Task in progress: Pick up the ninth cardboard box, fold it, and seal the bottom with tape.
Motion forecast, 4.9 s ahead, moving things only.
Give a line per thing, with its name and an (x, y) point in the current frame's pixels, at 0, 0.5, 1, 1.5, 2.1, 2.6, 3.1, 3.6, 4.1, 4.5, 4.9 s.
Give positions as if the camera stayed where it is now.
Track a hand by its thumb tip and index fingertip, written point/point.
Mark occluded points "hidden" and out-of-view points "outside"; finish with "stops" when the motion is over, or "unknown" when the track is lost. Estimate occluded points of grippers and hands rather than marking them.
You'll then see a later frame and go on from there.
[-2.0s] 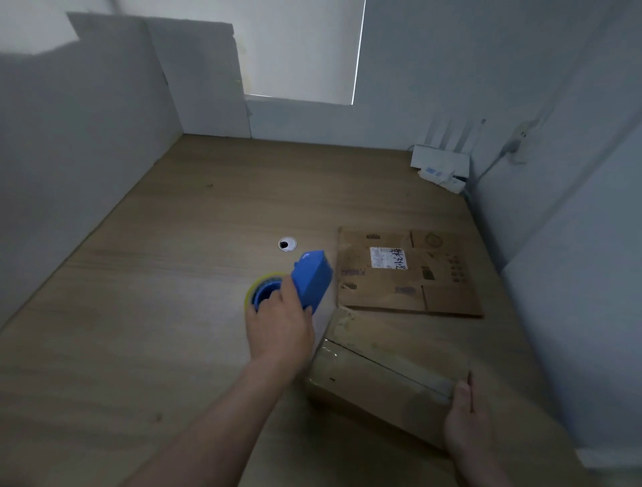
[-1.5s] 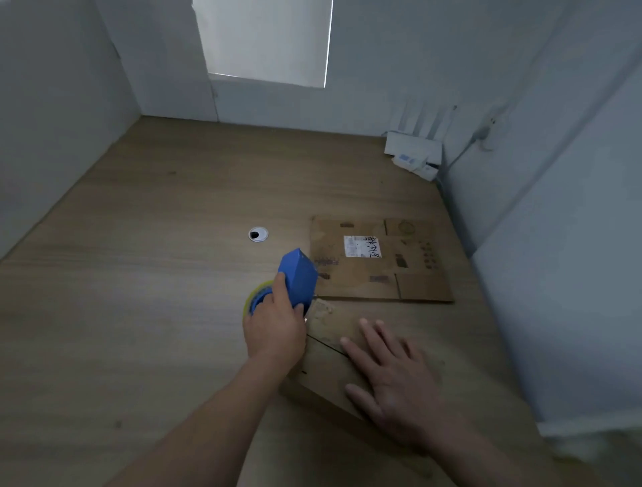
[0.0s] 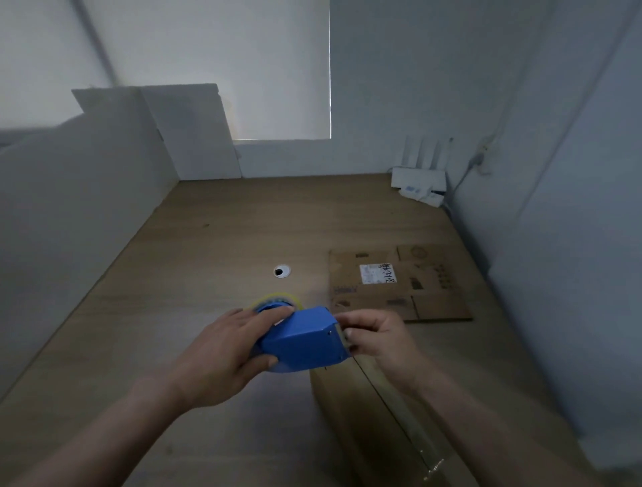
blue tape dispenser: (297, 338) (304, 342) (277, 330) (269, 362) (273, 365) (242, 377) (264, 373) (244, 368) (228, 374) (222, 363) (239, 352)
narrow brown cardboard box: (379, 422) (379, 422) (379, 422) (379, 422) (379, 422) (383, 415) (383, 414) (373, 413) (367, 414) (362, 423) (365, 418)
left hand: (279, 355)/(292, 306) (279, 354)/(302, 308) (265, 334)/(284, 304) (263, 356)/(272, 345) (265, 360)/(274, 348) (237, 375)/(252, 356) (264, 361)/(260, 362) (244, 356)/(234, 358) (227, 361)/(220, 362) (219, 351)/(214, 352) (235, 341)/(230, 342)
right hand: (348, 329)/(329, 318) (349, 326)/(339, 326) (376, 295)/(375, 306) (366, 317)/(365, 323) (362, 309)/(366, 286) (343, 341)/(337, 321) (341, 340)/(337, 318) (341, 342)/(353, 346) (307, 351)/(324, 353) (342, 325)/(354, 337) (377, 331)/(394, 320)

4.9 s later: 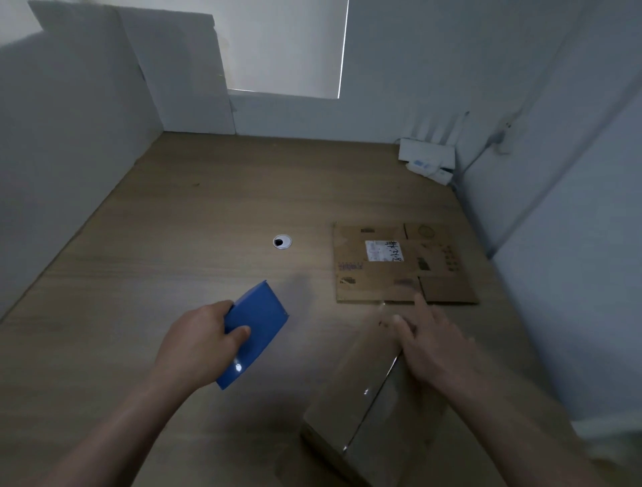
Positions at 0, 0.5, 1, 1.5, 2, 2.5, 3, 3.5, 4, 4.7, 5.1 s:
blue tape dispenser: (249, 332) (273, 329) (264, 340) (266, 335) (280, 329) (337, 328) (342, 335) (298, 331) (295, 329) (298, 330) (251, 347)
narrow brown cardboard box: (377, 402) (363, 395) (370, 398) (370, 364) (386, 384) (385, 389) (385, 389) (385, 389) (385, 389) (390, 385) (393, 394)
left hand: (245, 320)/(238, 321) (267, 317)/(266, 319) (257, 327)/(255, 328) (258, 322)/(249, 307) (273, 321)/(274, 314) (324, 326)/(359, 291) (327, 331)/(351, 297) (298, 328)/(298, 303) (287, 324)/(300, 306) (291, 325)/(303, 305) (250, 342)/(265, 317)
right hand: (399, 315)/(413, 303) (402, 331)/(416, 323) (409, 334)/(407, 296) (373, 335)/(405, 313) (385, 362)/(414, 330) (378, 312)/(360, 291) (385, 320)/(384, 324) (395, 284)/(395, 290) (385, 290)/(384, 294) (362, 307)/(358, 284) (363, 310)/(360, 285)

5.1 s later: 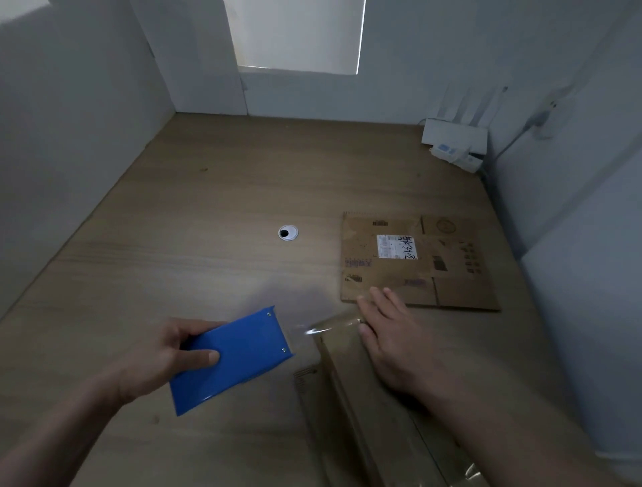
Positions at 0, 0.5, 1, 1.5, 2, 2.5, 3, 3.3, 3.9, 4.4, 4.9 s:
blue tape dispenser: (230, 360) (268, 358) (276, 359) (207, 385) (206, 396) stops
narrow brown cardboard box: (393, 407) (391, 405) (388, 400) (383, 411) (381, 415) (374, 406) (372, 421) (376, 420) (367, 404) (365, 400) (371, 398)
left hand: (226, 357)/(248, 327) (275, 345)/(272, 345) (280, 342)/(273, 338) (201, 432)/(200, 383) (278, 369)/(263, 342) (347, 313)/(345, 340) (337, 311)/(339, 338) (386, 341)/(369, 318) (379, 424)/(340, 370) (387, 473)/(334, 404) outside/(346, 402)
right hand: (362, 320)/(362, 290) (360, 322)/(361, 291) (361, 320)/(361, 291) (369, 331)/(374, 302) (369, 332)/(376, 323) (381, 312)/(386, 336) (395, 314)/(389, 330) (405, 310)/(391, 317) (454, 451)/(444, 427) (463, 461)/(429, 460) (420, 384)/(443, 366)

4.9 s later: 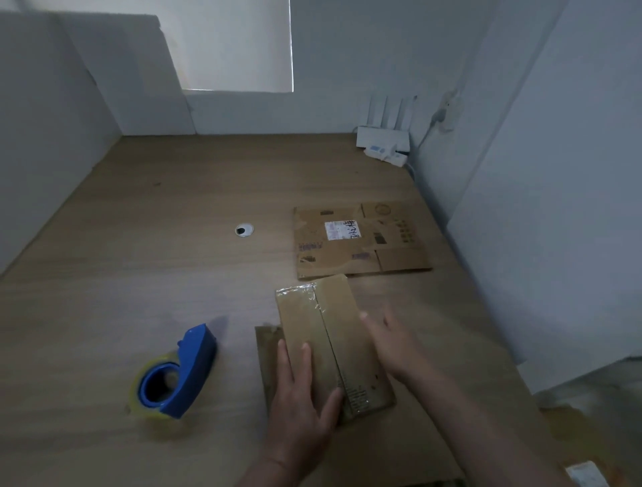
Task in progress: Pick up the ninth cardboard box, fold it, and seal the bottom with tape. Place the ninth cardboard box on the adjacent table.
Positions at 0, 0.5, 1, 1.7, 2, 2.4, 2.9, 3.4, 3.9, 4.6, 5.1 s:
narrow brown cardboard box: (331, 351) (332, 351) (331, 351) (332, 355) (337, 356) (338, 354) (339, 352) (365, 275) (346, 388) (335, 356) (331, 384)
left hand: (345, 390)/(302, 337) (350, 391)/(296, 335) (362, 412)/(300, 335) (341, 378)/(290, 343) (334, 373)/(285, 340) (339, 370)/(287, 337) (337, 369)/(283, 336) (254, 272)/(297, 300) (316, 366)/(304, 362) (300, 420)/(301, 380) (302, 472)/(266, 392)
right hand: (360, 313)/(381, 304) (343, 269)/(339, 284) (355, 344)/(353, 341) (367, 348)/(362, 344) (371, 332)/(366, 344) (355, 269)/(348, 283) (377, 318)/(354, 344) (430, 306)/(405, 308) (412, 339)/(371, 343) (373, 386)/(374, 363) (383, 391)/(366, 336)

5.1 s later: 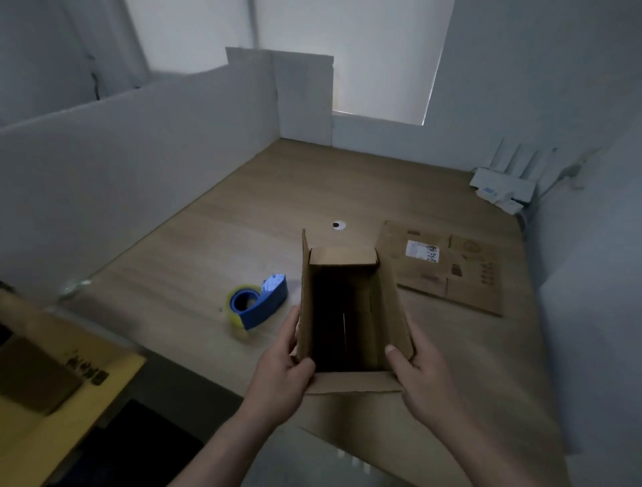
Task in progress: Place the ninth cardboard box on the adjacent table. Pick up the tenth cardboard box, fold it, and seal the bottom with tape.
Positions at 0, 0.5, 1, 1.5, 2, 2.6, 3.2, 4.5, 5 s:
narrow brown cardboard box: (351, 319) (143, 350) outside outside outside outside outside hidden hidden
left hand: (310, 363)/(308, 297) (116, 412)/(64, 335) outside outside outside outside outside (370, 268)/(349, 243) (406, 249)/(399, 234)
right hand: (388, 348)/(390, 303) (200, 364)/(183, 292) outside outside outside outside outside (385, 267)/(388, 255) (423, 261)/(430, 256)

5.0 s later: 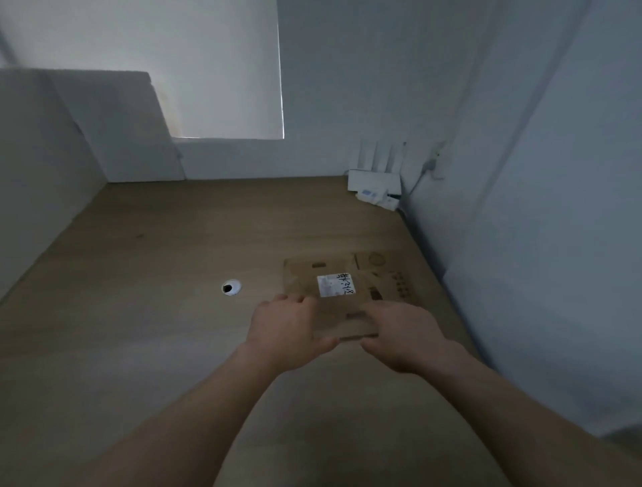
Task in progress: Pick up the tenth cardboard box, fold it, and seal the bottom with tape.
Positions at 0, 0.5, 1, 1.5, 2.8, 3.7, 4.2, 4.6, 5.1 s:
printed cardboard box with white label: (351, 293) (351, 293) (351, 292) (353, 287) (405, 387) (402, 401) (384, 382) (378, 385) (343, 385)
left hand: (339, 337)/(316, 303) (335, 339)/(317, 303) (329, 345)/(314, 303) (313, 320)/(303, 303) (340, 349)/(320, 375) (374, 464)/(370, 434) (359, 383)/(299, 296) (337, 365)/(332, 376) (292, 369)/(296, 375)
right hand: (360, 336)/(360, 319) (378, 337)/(378, 312) (384, 333)/(397, 290) (406, 308)/(401, 303) (470, 364)/(496, 385) (439, 390)/(459, 405) (438, 390)/(470, 332) (424, 372)/(431, 315) (381, 341)/(380, 342)

